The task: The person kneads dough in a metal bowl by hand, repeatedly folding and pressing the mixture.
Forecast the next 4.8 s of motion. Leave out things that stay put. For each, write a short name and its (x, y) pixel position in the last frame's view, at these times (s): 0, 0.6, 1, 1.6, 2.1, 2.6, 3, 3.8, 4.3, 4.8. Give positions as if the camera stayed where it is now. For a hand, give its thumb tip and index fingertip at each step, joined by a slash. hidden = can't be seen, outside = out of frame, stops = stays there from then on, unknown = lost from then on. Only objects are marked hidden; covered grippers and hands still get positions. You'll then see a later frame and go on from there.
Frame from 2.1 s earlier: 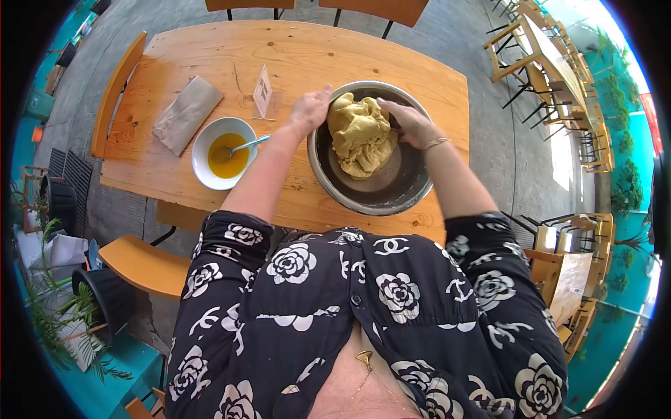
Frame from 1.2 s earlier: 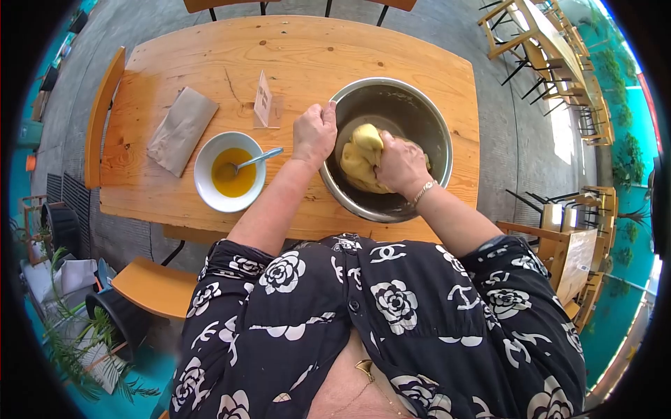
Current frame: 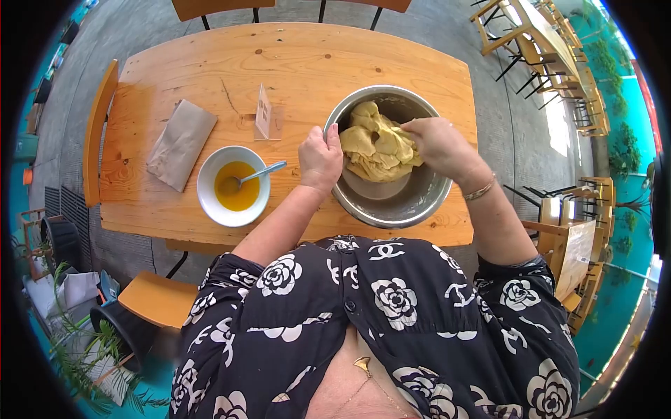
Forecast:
large metal mixing bowl: (387, 156) (389, 157) (384, 162) (381, 162) (383, 161) (374, 174) (372, 175) (376, 173) stops
lump of yellow dough: (377, 145) (375, 144) (374, 149) (373, 190) (362, 152) (367, 160) (366, 170) (364, 179) (361, 164) (356, 168)
left hand: (335, 123)/(327, 142) (335, 124)/(327, 142) (340, 111)/(331, 128) (341, 112)/(329, 130) (340, 113)/(328, 130) (344, 117)/(330, 131) (347, 111)/(335, 125) (348, 115)/(333, 132) (341, 119)/(328, 136) (341, 122)/(328, 139)
right hand: (411, 140)/(404, 139) (377, 143)/(369, 133) (368, 115)/(372, 114) (395, 201)/(393, 195) (363, 141)/(362, 128) (390, 145)/(388, 144) (353, 139)/(359, 133) (381, 179)/(380, 166) (384, 148)/(383, 144) (364, 178)/(368, 180)

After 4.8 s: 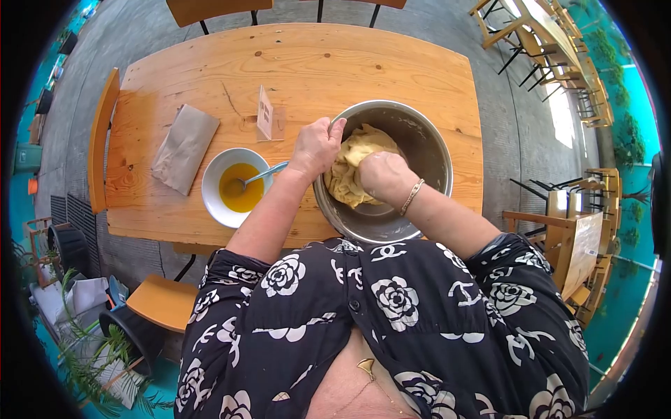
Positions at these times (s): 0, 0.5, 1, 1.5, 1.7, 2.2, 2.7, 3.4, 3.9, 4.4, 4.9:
large metal mixing bowl: (383, 172) (382, 167) (389, 168) (388, 166) (390, 167) (390, 165) (392, 168) (390, 168) (394, 164) (392, 164) (388, 162)
lump of yellow dough: (360, 166) (364, 161) (372, 156) (371, 166) (374, 192) (371, 171) (376, 159) (370, 161) (380, 149) (379, 159) (394, 191)
right hand: (368, 175)/(371, 177) (363, 153)/(365, 153) (401, 129)/(401, 128) (363, 153)/(363, 135) (390, 201)/(389, 182) (374, 160)/(379, 146) (384, 143)/(393, 136) (379, 157)/(385, 162) (395, 133)/(395, 138) (366, 115)/(379, 119) (416, 213)/(419, 194)

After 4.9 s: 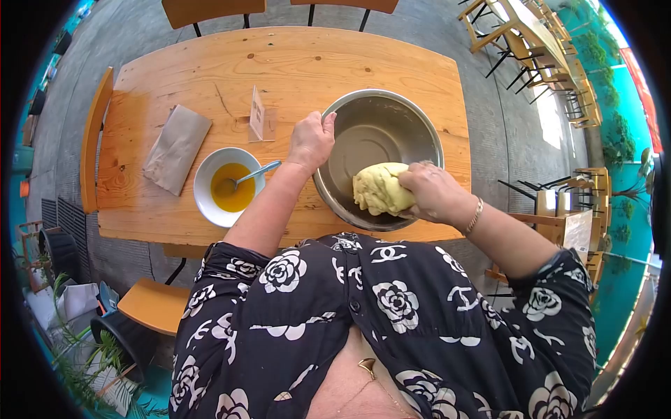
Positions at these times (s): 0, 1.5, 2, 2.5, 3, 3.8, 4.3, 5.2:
large metal mixing bowl: (377, 160) (368, 158) (369, 158) (368, 157) (368, 154) (366, 158) stops
lump of yellow dough: (384, 189) (361, 153) (371, 184) (357, 154) (353, 142) (352, 185) (365, 175) (353, 149)
left hand: (332, 112)/(321, 128) (334, 104)/(328, 107) (330, 104)/(324, 114) (327, 105)/(320, 115) stops
right hand: (405, 209)/(408, 190) (352, 115)/(361, 124) (389, 207)/(391, 185) (348, 156)/(351, 146) (351, 130)/(354, 128) (360, 195)/(362, 173) (389, 184)/(388, 181) (381, 123)/(386, 129)

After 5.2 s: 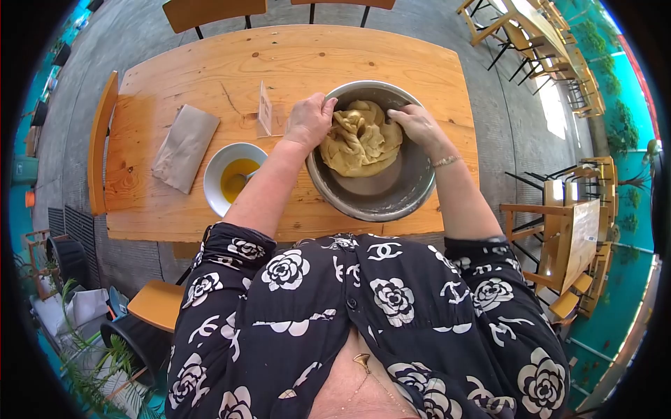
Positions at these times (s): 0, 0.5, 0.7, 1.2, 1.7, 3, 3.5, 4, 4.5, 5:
large metal mixing bowl: (371, 151) (376, 148) (379, 150) (380, 145) (390, 149) (372, 153) stops
lump of yellow dough: (361, 140) (354, 173) (372, 177) (366, 139) (373, 144) (370, 159) (367, 157) (387, 167) (375, 155) (380, 159)
left hand: (334, 99)/(324, 109) (330, 99)/(322, 110) (334, 104)/(326, 114) (333, 101)/(324, 111) (363, 99)/(341, 92) (356, 158)/(326, 152) (357, 176)/(343, 161) (354, 191)/(347, 173) (370, 163)/(357, 110) (349, 155)/(355, 142)
right hand: (387, 113)/(392, 120) (362, 181)/(356, 149) (390, 199)/(387, 174) (375, 119)/(384, 107) (384, 165)/(381, 104) (390, 155)/(369, 109) (362, 141)/(361, 125) (389, 149)/(377, 139) (399, 168)/(384, 114) (403, 142)/(394, 136)

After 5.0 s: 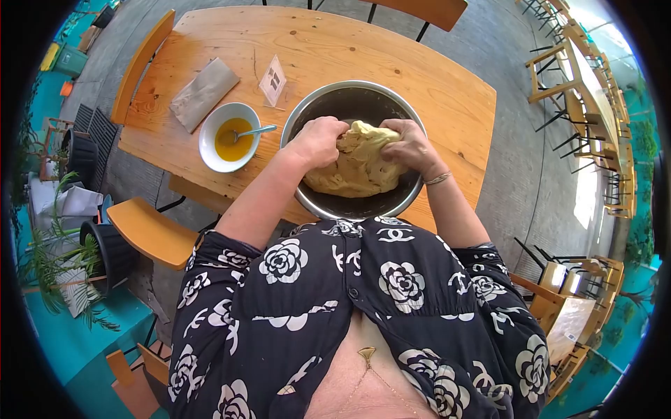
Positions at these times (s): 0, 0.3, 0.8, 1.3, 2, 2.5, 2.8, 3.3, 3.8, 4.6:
lump of yellow dough: (358, 159) (365, 154) (362, 146) (356, 142) (356, 156) (353, 148) (359, 150) (355, 156) stops
left hand: (328, 145)/(341, 135) (322, 143)/(336, 130) (339, 193)/(346, 156) (333, 170)/(331, 156) (334, 167)/(348, 156) (324, 192)/(329, 184) (336, 172)/(334, 167) (336, 166)/(327, 146) (335, 180)/(325, 154) (333, 178)/(323, 154)
right hand: (386, 151)/(381, 143) (398, 155)/(386, 138) (378, 180)/(372, 149) (368, 165)/(367, 161) (383, 173)/(375, 158) (366, 148)/(354, 137) (365, 162)/(354, 158) (396, 160)/(390, 146) (367, 168)/(369, 141) (353, 170)/(351, 163)

